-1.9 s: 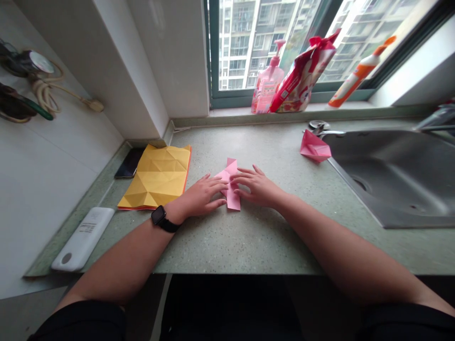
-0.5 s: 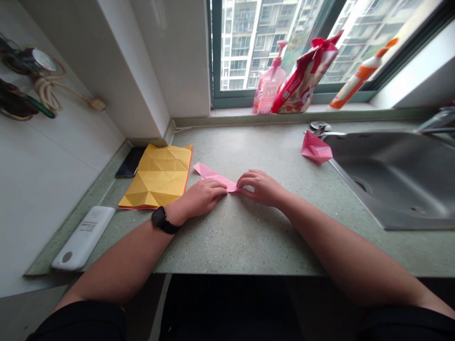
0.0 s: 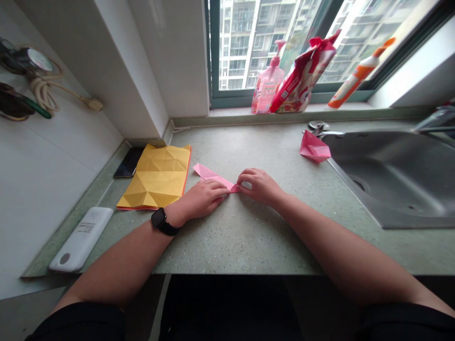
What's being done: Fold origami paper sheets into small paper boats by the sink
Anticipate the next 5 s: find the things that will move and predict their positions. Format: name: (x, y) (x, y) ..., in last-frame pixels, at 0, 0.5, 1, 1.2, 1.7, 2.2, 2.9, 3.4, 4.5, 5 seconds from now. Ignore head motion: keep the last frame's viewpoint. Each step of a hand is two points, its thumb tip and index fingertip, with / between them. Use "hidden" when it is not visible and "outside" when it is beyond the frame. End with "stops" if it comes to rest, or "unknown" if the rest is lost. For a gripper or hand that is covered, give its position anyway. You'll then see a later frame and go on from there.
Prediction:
light pink origami paper: (219, 181) (219, 180) (219, 181) (219, 181) (219, 180) (219, 182) (226, 174) stops
left hand: (223, 199)/(232, 196) (224, 200)/(232, 197) (226, 203)/(230, 199) (227, 206)/(230, 198) (229, 204)/(229, 198) (214, 187)/(211, 185) (222, 199)/(225, 187) (222, 195)/(224, 193) (219, 200)/(219, 202) (217, 201)/(213, 206)
right hand: (237, 186)/(237, 188) (233, 188)/(231, 183) (243, 189)/(240, 176) (242, 185)/(239, 174) (237, 190)/(234, 177) (245, 183)/(238, 172) (233, 196)/(226, 186) (234, 195)/(228, 192) (232, 199)/(224, 198) (232, 201)/(224, 199)

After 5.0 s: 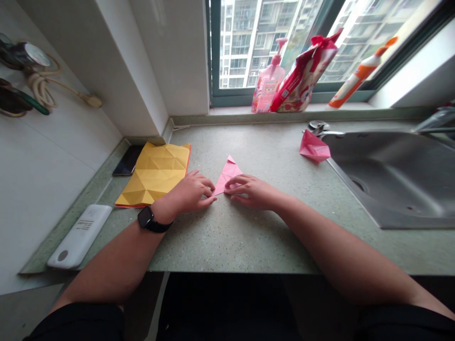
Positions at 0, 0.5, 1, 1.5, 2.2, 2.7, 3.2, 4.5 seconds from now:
light pink origami paper: (228, 175) (226, 180) (222, 178) (221, 180) (222, 179) (223, 182) (219, 183) (229, 181)
left hand: (216, 199)/(211, 205) (214, 190)/(218, 190) (218, 198)/(222, 190) (214, 191)/(216, 182) (214, 182)/(215, 179) (209, 181)/(213, 181) (215, 176)/(210, 173) (217, 177)/(215, 177)
right hand: (231, 200)/(223, 198) (233, 198)/(229, 200) (232, 195)/(231, 193) (235, 189)/(235, 189) (236, 185)/(233, 185) (233, 186)/(228, 177) (228, 193)/(230, 167) (241, 175)/(234, 175)

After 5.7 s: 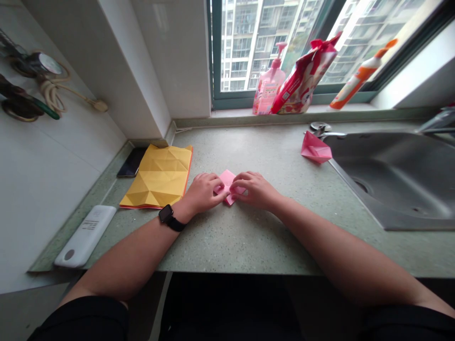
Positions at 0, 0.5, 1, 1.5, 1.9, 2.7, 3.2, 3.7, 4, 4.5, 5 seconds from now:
light pink origami paper: (227, 187) (228, 188) (229, 190) (229, 190) (230, 190) (228, 189) (228, 189) (230, 196) (229, 196) (231, 196) (233, 196)
left hand: (227, 192)/(223, 192) (226, 198)/(227, 189) (228, 197)/(230, 179) (229, 198)/(231, 181) (227, 203)/(223, 203) (222, 197)/(224, 198) (220, 193)/(220, 193) (219, 191)/(221, 194) (218, 188)/(222, 188) (221, 187)/(225, 187) (226, 192)/(228, 193)
right hand: (232, 195)/(231, 193) (233, 197)/(229, 185) (232, 201)/(224, 181) (232, 200)/(226, 183) (233, 199)/(226, 184) (237, 195)/(228, 196) (239, 193)/(232, 193) (239, 192)/(235, 194) (238, 189)/(232, 186) (239, 186)/(233, 180) (232, 189)/(231, 179)

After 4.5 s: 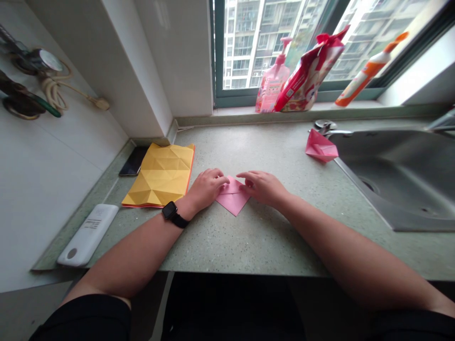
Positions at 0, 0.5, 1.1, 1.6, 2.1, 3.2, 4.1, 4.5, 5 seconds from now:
light pink origami paper: (233, 195) (236, 195) (236, 195) (239, 195) (237, 197) (234, 194) (231, 182) (232, 175) (235, 176)
left hand: (224, 186)/(227, 186) (229, 191)/(230, 192) (228, 191)/(231, 190) (229, 193)/(233, 190) (229, 196)/(234, 197) (222, 198)/(221, 198) (222, 183)/(226, 177) (222, 177)/(213, 180) (218, 181)/(221, 180)
right hand: (241, 185)/(235, 179) (234, 188)/(233, 178) (244, 190)/(243, 172) (254, 186)/(250, 169) (235, 192)/(231, 193) (245, 192)/(242, 184) (241, 194)/(243, 169) (239, 188)/(238, 169) (251, 175)/(248, 177)

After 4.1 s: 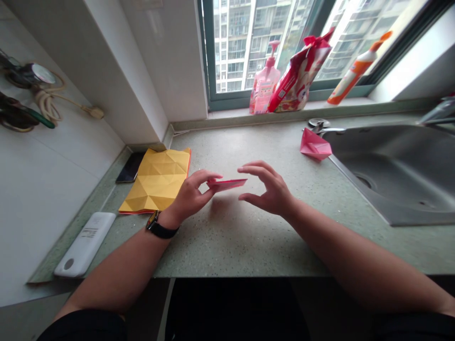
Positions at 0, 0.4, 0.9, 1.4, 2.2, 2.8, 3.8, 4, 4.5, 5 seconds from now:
left hand: (218, 186)/(222, 179) (217, 179)/(209, 183) (214, 183)/(217, 183) (212, 195)/(218, 194) (221, 194)/(224, 197) (222, 190)/(222, 191) (226, 199)/(230, 199) (226, 200)/(230, 198) (225, 200)/(229, 201) (228, 203)/(232, 200)
right hand: (237, 196)/(237, 171) (236, 190)/(233, 171) (247, 176)/(244, 179) (240, 197)/(233, 194) (237, 195)/(236, 197) (235, 185)/(242, 191) (231, 193)/(229, 181) (233, 194)/(230, 178) (249, 190)/(246, 172) (234, 192)/(230, 187)

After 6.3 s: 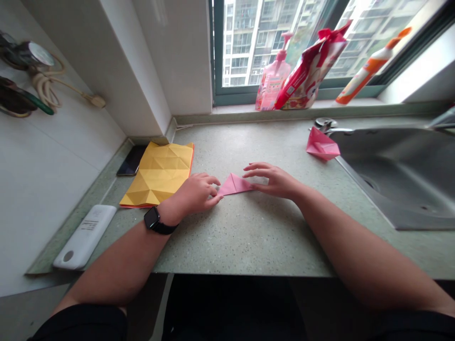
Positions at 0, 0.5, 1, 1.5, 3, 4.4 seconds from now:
light pink origami paper: (235, 186) (234, 185) (233, 185) (233, 182) (235, 179) (236, 172)
left hand: (221, 197)/(215, 202) (230, 197)/(233, 187) (229, 189)/(232, 184) (232, 192)/(235, 170) (234, 190)/(239, 167) (224, 181)/(225, 169)
right hand: (249, 185)/(242, 180) (241, 190)/(238, 190) (240, 188)/(234, 187) (240, 189)/(235, 168) (236, 188)/(234, 173) (250, 173)/(244, 168)

